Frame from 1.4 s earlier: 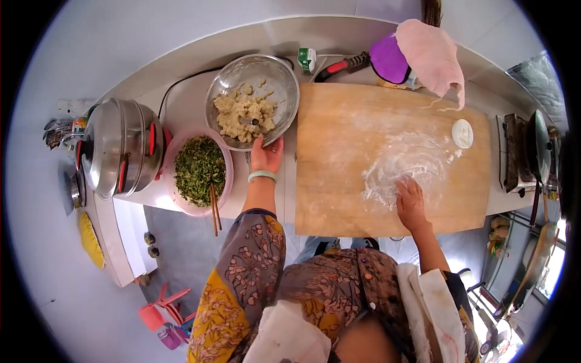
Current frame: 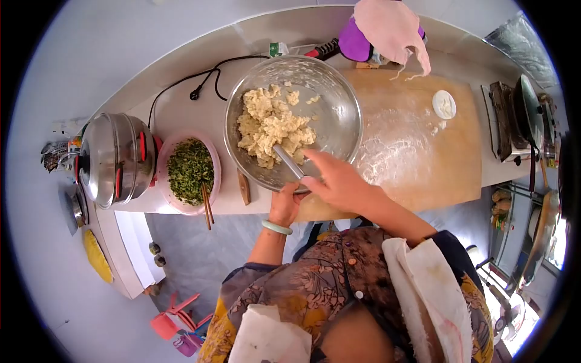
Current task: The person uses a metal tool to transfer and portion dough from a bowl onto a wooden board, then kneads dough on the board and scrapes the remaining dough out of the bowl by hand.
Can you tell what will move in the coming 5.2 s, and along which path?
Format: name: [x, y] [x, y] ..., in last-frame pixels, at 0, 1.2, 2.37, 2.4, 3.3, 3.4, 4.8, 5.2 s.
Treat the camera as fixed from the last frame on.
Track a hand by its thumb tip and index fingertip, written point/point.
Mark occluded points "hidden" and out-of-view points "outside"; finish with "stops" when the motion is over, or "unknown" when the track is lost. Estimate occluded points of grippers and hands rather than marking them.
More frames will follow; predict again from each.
large steel mixing bowl: [293, 123] [324, 138] [329, 136] stops
metal dough whisk: [282, 154] [333, 149] [343, 158] [345, 157] [355, 166] [351, 166] [368, 163] [414, 172]
large mass of shaggy dough: [272, 126] [305, 133] stops
small clump of dough: hidden hidden hidden hidden [416, 161] [412, 159] [461, 153] [469, 161]
left hand: [296, 182]/[297, 169] [303, 184]/[306, 173] [349, 175]/[350, 181] [350, 177]/[352, 182] [354, 181]/[366, 183] [350, 180]/[363, 181] [358, 176]/[376, 180] [411, 182]/[414, 190]
right hand: [312, 178]/[307, 153] [355, 161]/[343, 152] [375, 175]/[375, 154] [379, 169]/[381, 147] [380, 148]/[368, 136] [378, 152]/[365, 137] [418, 156]/[410, 143] [434, 169]/[431, 166]

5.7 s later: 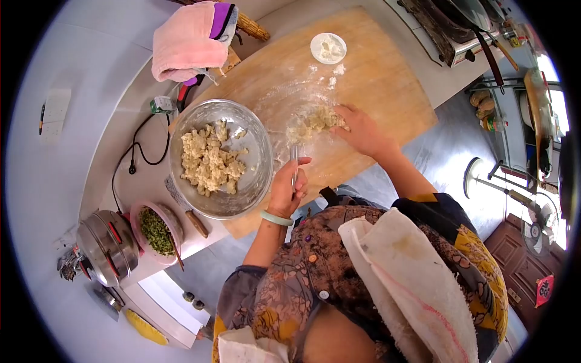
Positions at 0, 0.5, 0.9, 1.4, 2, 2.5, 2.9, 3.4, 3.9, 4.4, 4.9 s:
metal dough whisk: [294, 148] [292, 152] [289, 146] [283, 140] [286, 142] [282, 137] [292, 132] [294, 128] [298, 128] [303, 132] [301, 132]
small clump of dough: [320, 122] [331, 115] [330, 114] [326, 110] [321, 114] stops
left hand: [293, 161]/[309, 161] [288, 166]/[306, 166] [285, 160]/[304, 158] [280, 155]/[299, 153] [285, 158]/[304, 158] [279, 153]/[300, 150] [288, 145]/[305, 143] [292, 143]/[309, 145] [296, 142]/[314, 144] [298, 147]/[319, 151] [295, 147]/[317, 145]
right hand: [336, 128]/[337, 109] [313, 135]/[304, 119] [310, 139]/[308, 127] [316, 132]/[315, 124] [330, 55]/[327, 51] [333, 54]/[327, 47] [316, 87]/[312, 88] [315, 109]/[306, 103] [323, 103]/[319, 98] [307, 119]/[304, 121] [309, 112]/[305, 120]

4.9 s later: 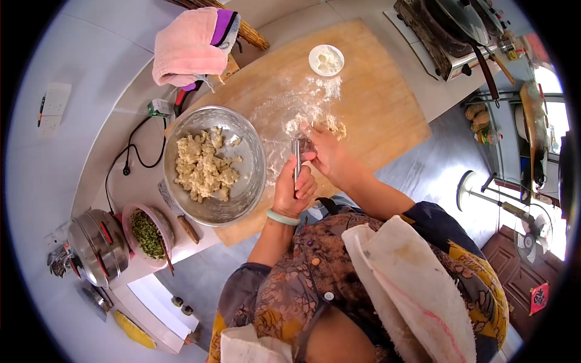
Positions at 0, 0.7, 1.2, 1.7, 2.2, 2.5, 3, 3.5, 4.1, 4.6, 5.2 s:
metal dough whisk: [297, 142] [307, 149] [301, 148] [307, 148] [306, 148] [304, 146] [309, 150] [302, 148] [296, 145] [297, 157] [296, 158]
left hand: [290, 156]/[312, 155] [304, 162]/[324, 165] [296, 161]/[316, 164] [307, 160]/[324, 166] [304, 157]/[322, 166] [309, 160]/[319, 169] [314, 169]/[315, 175] [308, 163]/[301, 170] [303, 163]/[297, 161] [300, 177]/[294, 171] [300, 178]/[293, 168]
right hand: [305, 123]/[301, 130] [302, 120]/[308, 133] [294, 135]/[299, 133] [300, 122]/[302, 135] [300, 140]/[306, 129] [294, 129]/[303, 122] [304, 114]/[296, 123] [302, 141]/[309, 140] [298, 132]/[302, 140] [305, 128]/[316, 131] [306, 128]/[315, 130]

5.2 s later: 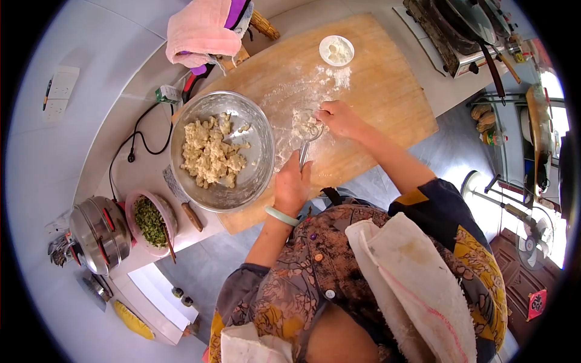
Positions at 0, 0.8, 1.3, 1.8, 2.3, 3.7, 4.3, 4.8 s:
metal dough whisk: [305, 143] [309, 149] [316, 144] [297, 155] [294, 157] [299, 136] [311, 132] [307, 141]
left hand: [309, 163]/[302, 154] [306, 167]/[305, 151] [312, 161]/[310, 147] [298, 172]/[295, 162] [297, 177]/[292, 168] [296, 154]/[294, 146] [308, 148]/[306, 140] [305, 159]/[304, 150]
right hand: [316, 115]/[324, 117] [308, 122]/[316, 115] [307, 120]/[317, 117] [336, 107]/[341, 96] [333, 87]/[342, 82] [330, 85]/[336, 84] [318, 124]/[320, 108] [313, 125]/[313, 125]

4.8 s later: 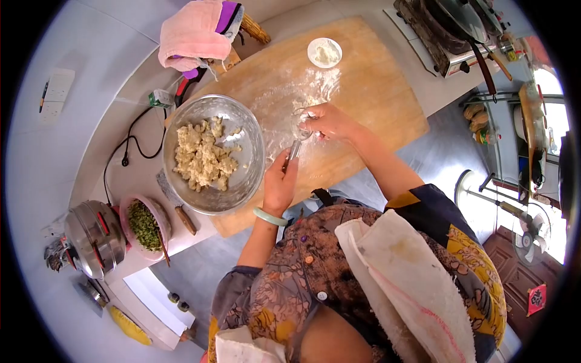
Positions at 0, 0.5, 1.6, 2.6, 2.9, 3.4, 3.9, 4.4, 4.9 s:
right hand: [303, 126]/[303, 127] [299, 128]/[299, 132] [294, 129]/[299, 129] [305, 131]/[305, 125] [313, 122]/[310, 116] [303, 121]/[309, 119] [307, 105]/[307, 112] [306, 110]/[308, 117] [299, 123]/[301, 128]

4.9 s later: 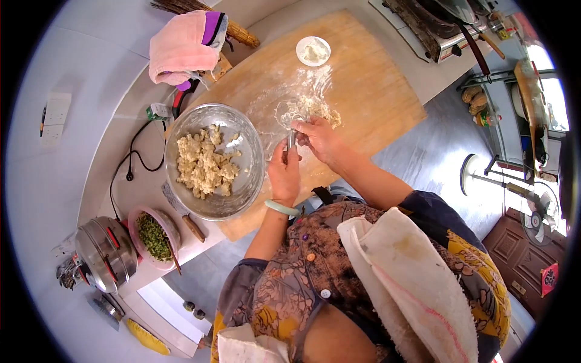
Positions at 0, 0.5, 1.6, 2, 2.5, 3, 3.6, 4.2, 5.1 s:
metal dough whisk: [291, 134] [290, 131] [295, 133] [302, 128] [303, 130] [298, 135] [287, 135] [283, 143] [284, 131]
left hand: [293, 148]/[291, 140] [293, 146]/[291, 140] [299, 148]/[295, 137] [306, 146]/[304, 135] [305, 146]/[306, 138] [299, 152]/[297, 144] [277, 148]/[280, 141] [276, 158]/[274, 147] [287, 149]/[280, 138]
right hand: [294, 123]/[297, 127] [306, 114]/[306, 117] [293, 122]/[293, 127] [293, 107]/[293, 113] [290, 119]/[290, 121] [302, 98]/[297, 100] [288, 126]/[290, 124] [290, 107]/[293, 115] [293, 103]/[296, 114]

